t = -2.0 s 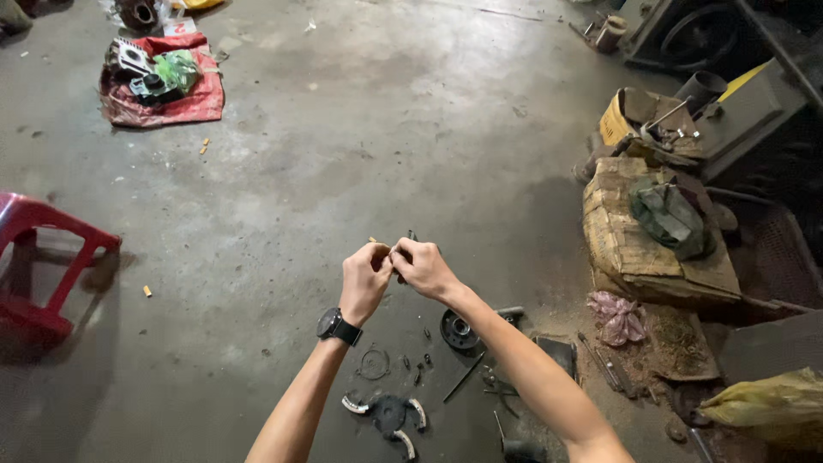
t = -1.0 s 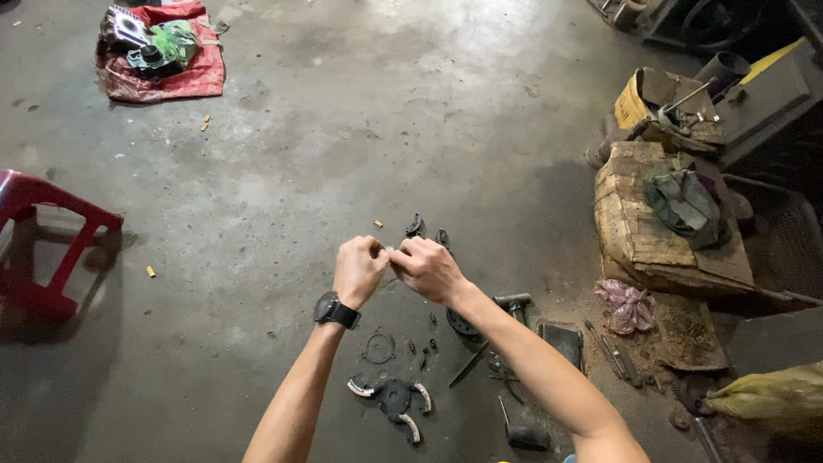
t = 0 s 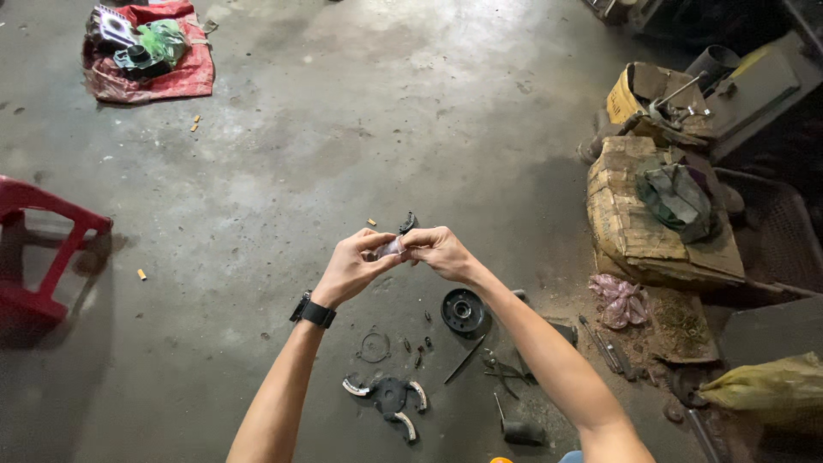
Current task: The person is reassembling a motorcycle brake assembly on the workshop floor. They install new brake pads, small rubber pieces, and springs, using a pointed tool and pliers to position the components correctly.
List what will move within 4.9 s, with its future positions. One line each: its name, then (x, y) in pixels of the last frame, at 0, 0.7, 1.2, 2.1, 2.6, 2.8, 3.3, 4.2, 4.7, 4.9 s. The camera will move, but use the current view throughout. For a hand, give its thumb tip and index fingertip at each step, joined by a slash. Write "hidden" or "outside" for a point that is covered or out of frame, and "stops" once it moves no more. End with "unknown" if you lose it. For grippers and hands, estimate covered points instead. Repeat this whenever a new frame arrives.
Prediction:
small clear plastic zip bag: (391, 248) (374, 248) (342, 297) (295, 369) stops
small black rubber pieces: hidden hidden hidden hidden (341, 384) (345, 387) hidden hidden (346, 430) (347, 432)
left hand: (401, 265)/(397, 245) (381, 264)/(378, 241) (391, 310)/(390, 306) (343, 369)/(361, 363) (306, 379)/(350, 357) (308, 382)/(355, 359) (349, 414)/(357, 408) (358, 422)/(368, 411) (346, 435)/(350, 425) (343, 436)/(348, 426)
right hand: (402, 260)/(397, 258) (413, 231)/(404, 238) (397, 288)/(383, 295) (385, 357)/(380, 355) (363, 372)/(356, 365) (358, 386)/(349, 377) (395, 388)/(392, 381) (366, 423)/(362, 416) (376, 416)/(374, 409) (379, 414)/(376, 410)

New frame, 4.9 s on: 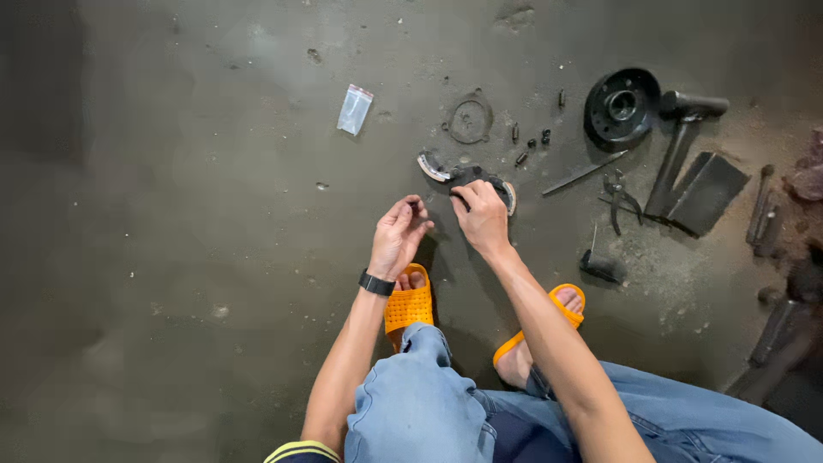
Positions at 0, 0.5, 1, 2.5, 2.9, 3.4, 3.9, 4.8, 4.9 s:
round brake assembly with three curved shoes: (467, 183) (477, 187) (479, 187) (473, 196) (472, 194) (472, 193) (459, 186) (449, 185) (446, 182)
small black rubber pieces: (414, 210) (453, 221) (429, 204) hidden hidden hidden hidden hidden hidden
left hand: (409, 213)/(417, 204) (455, 236)/(450, 217) (443, 206)/(436, 196) (436, 192)/(466, 170) (438, 232)/(459, 175) (442, 234)/(459, 174) (457, 234)/(420, 178) (419, 189)/(438, 150) (428, 216)/(425, 152)
right hand: (457, 202)/(455, 197) (463, 235)/(456, 225) (497, 210)/(497, 205) (446, 237)/(436, 235) (504, 218)/(504, 225) (489, 220)/(489, 229) (490, 188)/(503, 178) (490, 216)/(487, 223) (506, 201)/(504, 200)

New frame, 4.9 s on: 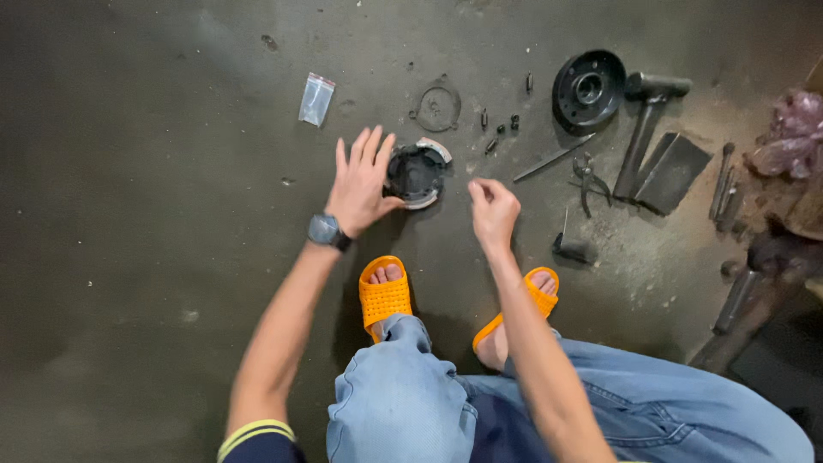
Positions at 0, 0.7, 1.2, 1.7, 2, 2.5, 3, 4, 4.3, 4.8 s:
round brake assembly with three curved shoes: (415, 174) (415, 179) (411, 175) (410, 180) (437, 184) (438, 201) (447, 226) (422, 208) (444, 225) (419, 208)
left hand: (399, 209)/(392, 143) (423, 217)/(389, 175) (368, 241)/(359, 220) (431, 247)/(388, 136) (452, 267)/(434, 123) (458, 273)/(434, 156) (439, 268)/(469, 214) (436, 272)/(410, 165) (443, 272)/(462, 225) (437, 275)/(413, 158)
right hand: (477, 190)/(476, 189) (446, 175)/(448, 178) (417, 220)/(382, 171) (410, 227)/(418, 134) (433, 252)/(453, 126) (432, 256)/(443, 145) (468, 175)/(426, 193) (426, 269)/(424, 152) (462, 196)/(433, 189) (416, 276)/(421, 155)

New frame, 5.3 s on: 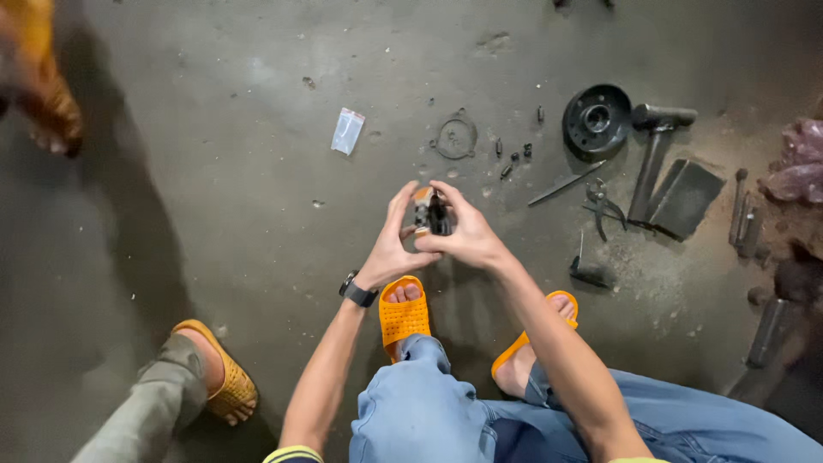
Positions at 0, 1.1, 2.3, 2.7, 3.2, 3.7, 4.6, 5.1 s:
round brake assembly with three curved shoes: (431, 216) (442, 192) (441, 191) (443, 192) (444, 196) (442, 190) (438, 201) (462, 194)
small black coil spring: (507, 170) (497, 178) (442, 208) hidden hidden hidden hidden hidden
small black coil spring: (499, 147) (499, 147) (499, 147) (499, 147) (499, 143) (454, 218) hidden hidden
left hand: (444, 262)/(417, 190) (444, 227)/(447, 215) (440, 218)/(439, 221) (438, 213)/(432, 192) (434, 237)/(449, 182) (454, 229)/(456, 224) (454, 234)/(416, 198) (458, 228)/(454, 182)
right hand: (418, 249)/(434, 187) (493, 192)/(501, 180) (485, 200)/(481, 195) (454, 212)/(469, 191) (495, 155)/(501, 148) (458, 232)/(457, 220) (460, 203)/(465, 208) (525, 124)/(530, 121)

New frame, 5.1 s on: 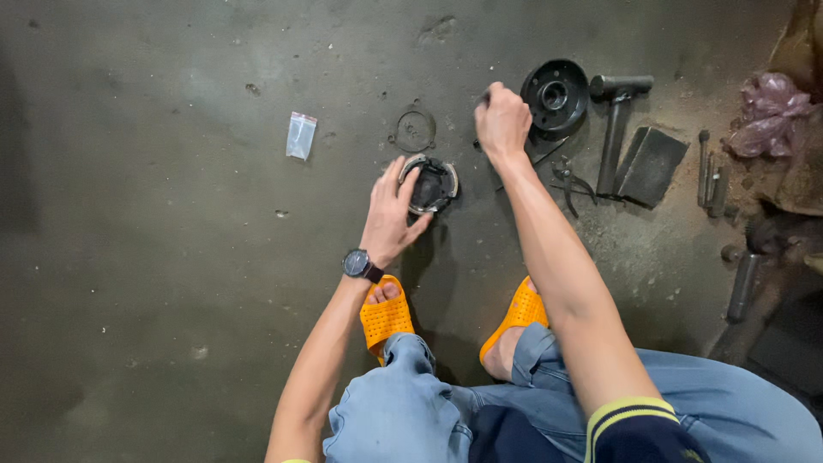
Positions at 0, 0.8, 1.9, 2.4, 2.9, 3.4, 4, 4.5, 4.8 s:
round brake assembly with three curved shoes: (427, 185) (425, 182) (434, 186) (454, 238) (455, 239) (446, 237) (446, 234) (454, 234) (454, 233)
small black coil spring: (486, 98) (427, 190) hidden hidden hidden hidden hidden hidden hidden
thin pointed metal hook tool: (575, 190) hidden (576, 192) (569, 190) (569, 186) (508, 179) (451, 232) (449, 240) (446, 239)
left hand: (428, 220)/(417, 174) (425, 202)/(429, 198) (433, 224)/(426, 164) (447, 274)/(453, 225) (451, 275)/(453, 227) (440, 260)/(417, 220) (434, 250)/(426, 221) (446, 243)/(436, 219) (444, 241)/(436, 219)
right hand: (484, 106)/(489, 102) (435, 197)/(432, 186) (580, 193)/(584, 194) (561, 194)/(567, 196) (581, 162)/(584, 156) (545, 191)/(521, 180) (460, 240)/(463, 241) (459, 249)/(451, 257) (451, 246)/(444, 254)

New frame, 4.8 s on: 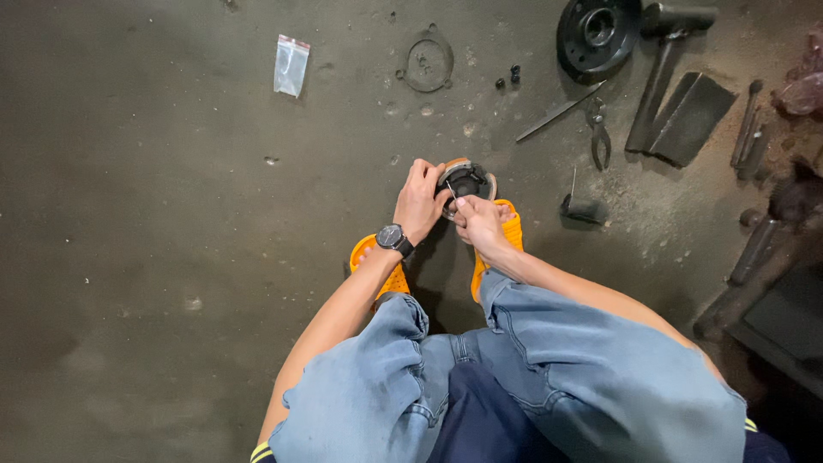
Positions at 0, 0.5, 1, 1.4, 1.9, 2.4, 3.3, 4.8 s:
thin pointed metal hook tool: (455, 195) (455, 195) (454, 192) (467, 189) (486, 185) (457, 196) (453, 190) (526, 132)
left hand: (452, 197)/(445, 172) (454, 198)/(445, 173) (454, 193)/(442, 177) (457, 187)/(439, 181) (455, 204)/(443, 174) (450, 199)/(444, 171) (453, 192)/(444, 174) (460, 215)/(487, 183)
right hand: (459, 202)/(450, 210) (459, 207)/(453, 212) (452, 200)/(451, 211) (459, 188)/(464, 186) (497, 200)/(505, 200) (463, 207)/(455, 223) (457, 208)/(455, 212) (539, 147)/(553, 146)

